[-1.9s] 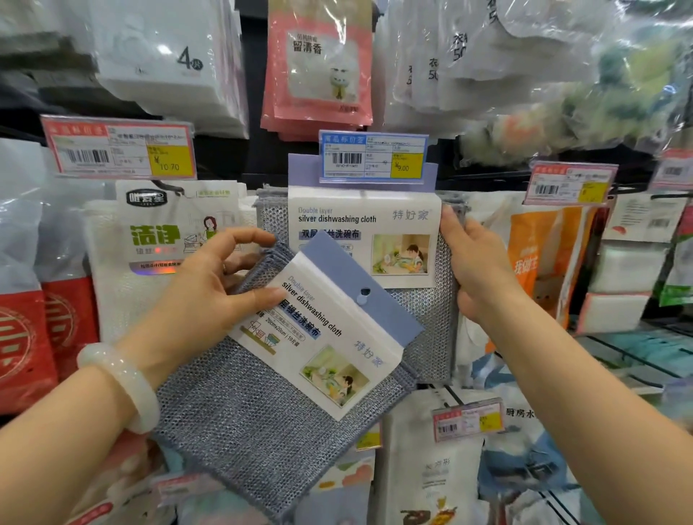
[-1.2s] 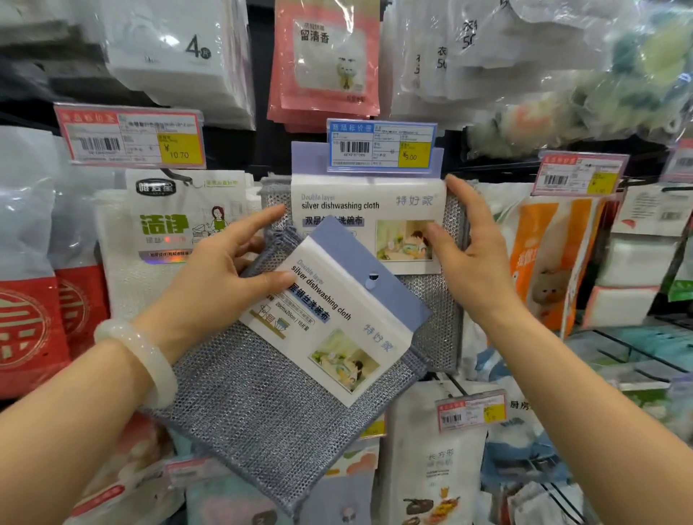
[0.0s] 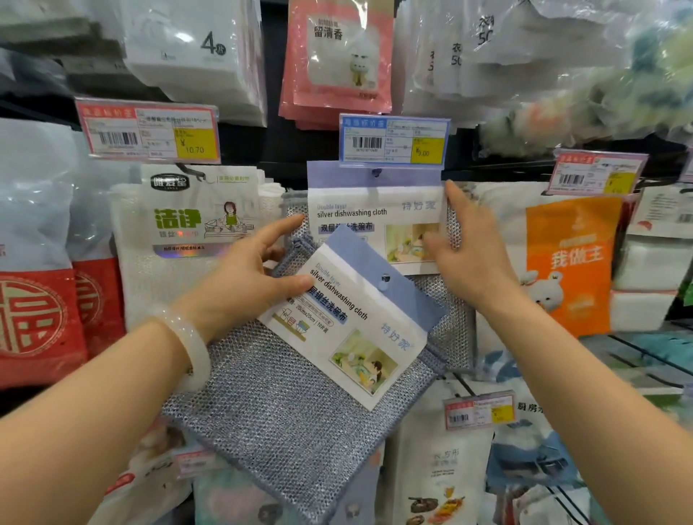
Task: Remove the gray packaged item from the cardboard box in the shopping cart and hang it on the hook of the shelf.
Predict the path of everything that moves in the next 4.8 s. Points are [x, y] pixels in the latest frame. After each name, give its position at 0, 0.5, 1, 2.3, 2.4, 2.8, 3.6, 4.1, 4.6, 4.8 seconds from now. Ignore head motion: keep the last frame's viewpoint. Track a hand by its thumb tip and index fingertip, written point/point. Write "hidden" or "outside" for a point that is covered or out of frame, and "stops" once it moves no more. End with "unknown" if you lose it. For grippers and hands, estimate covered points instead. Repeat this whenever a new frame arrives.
gray dishwashing cloth pack: [379, 265] [370, 255] [357, 249] hidden hidden hidden hidden hidden hidden hidden
gray dishwashing cloth pack: [314, 368] [310, 367] [277, 359] [387, 272] [390, 274] [380, 271] [376, 248] [374, 258] hidden hidden
left hand: [314, 282]/[311, 208] [317, 284]/[311, 234] [275, 284]/[266, 264] [330, 228]/[321, 164] [337, 225]/[322, 162] [334, 236]/[323, 179] [345, 298]/[341, 227] [218, 416]/[185, 318] unknown
right hand: [425, 229]/[447, 177] [345, 251]/[355, 214] [323, 213]/[318, 229] [436, 216]/[453, 171] [440, 215]/[450, 175] [403, 258]/[415, 201] [358, 301]/[364, 242] [247, 440]/[229, 356] unknown

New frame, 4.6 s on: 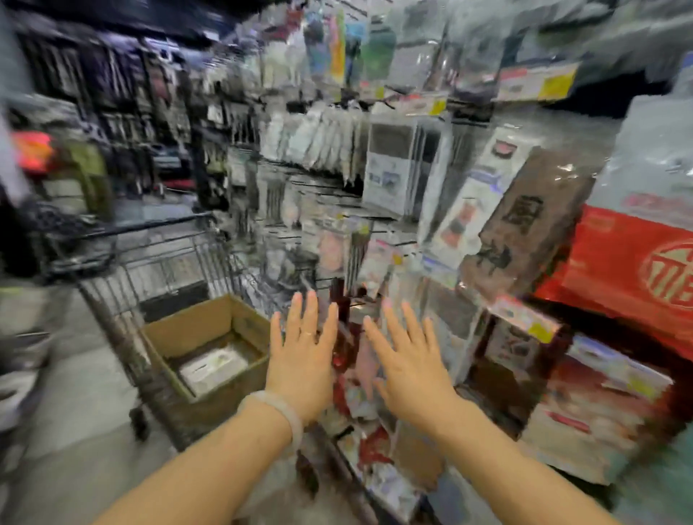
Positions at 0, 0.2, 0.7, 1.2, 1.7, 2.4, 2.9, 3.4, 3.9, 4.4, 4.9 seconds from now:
gray dishwashing cloth pack: hidden hidden hidden hidden hidden [214, 372] [216, 338] [244, 265] [348, 272] [673, 411] hidden
gray dishwashing cloth pack: [213, 370] [213, 370] [213, 370] [213, 370] [213, 370] [216, 373] [217, 339] [243, 266] [346, 275] [668, 427] hidden
left hand: [337, 358]/[334, 294] [240, 366]/[231, 305] [199, 331]/[175, 303] [212, 341]/[189, 325] [216, 375]/[183, 383] [215, 373]/[171, 379] [215, 341]/[171, 337] [236, 272]/[192, 251] [322, 256]/[298, 233] [601, 362]/[566, 316] outside
right hand: [370, 362]/[365, 305] [272, 359]/[271, 304] [247, 316]/[240, 287] [243, 332]/[230, 313] [225, 366]/[233, 350] [221, 369]/[234, 356] [222, 340]/[233, 323] [254, 268]/[265, 254] [368, 286]/[384, 269] outside unknown

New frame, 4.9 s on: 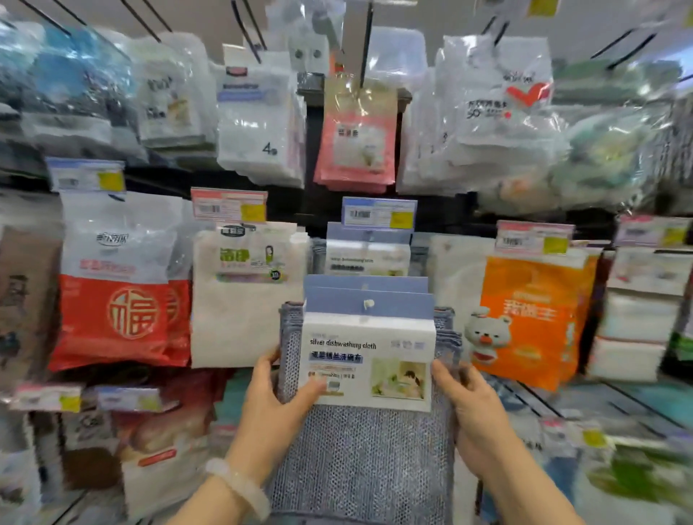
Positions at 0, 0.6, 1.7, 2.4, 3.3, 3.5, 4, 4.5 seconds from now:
gray dishwashing cloth pack: [366, 390] [339, 350] [362, 316] [366, 300] [368, 289] [367, 287] [364, 284] hidden
gray dishwashing cloth pack: [365, 406] [336, 364] [330, 375] [336, 359] [349, 355] [351, 360] [355, 362] [369, 315]
left hand: [322, 385]/[292, 348] [299, 332]/[283, 307] [310, 324]/[306, 278] [320, 313]/[321, 264] [335, 301]/[328, 261] [338, 314]/[322, 279] [320, 309]/[310, 299] [339, 317]/[312, 244]
right hand: [425, 365]/[426, 362] [412, 316]/[391, 319] [427, 288]/[413, 295] [430, 269]/[445, 261] [402, 263]/[410, 244] [398, 273]/[412, 251] [405, 331]/[426, 298] [411, 277]/[425, 249]

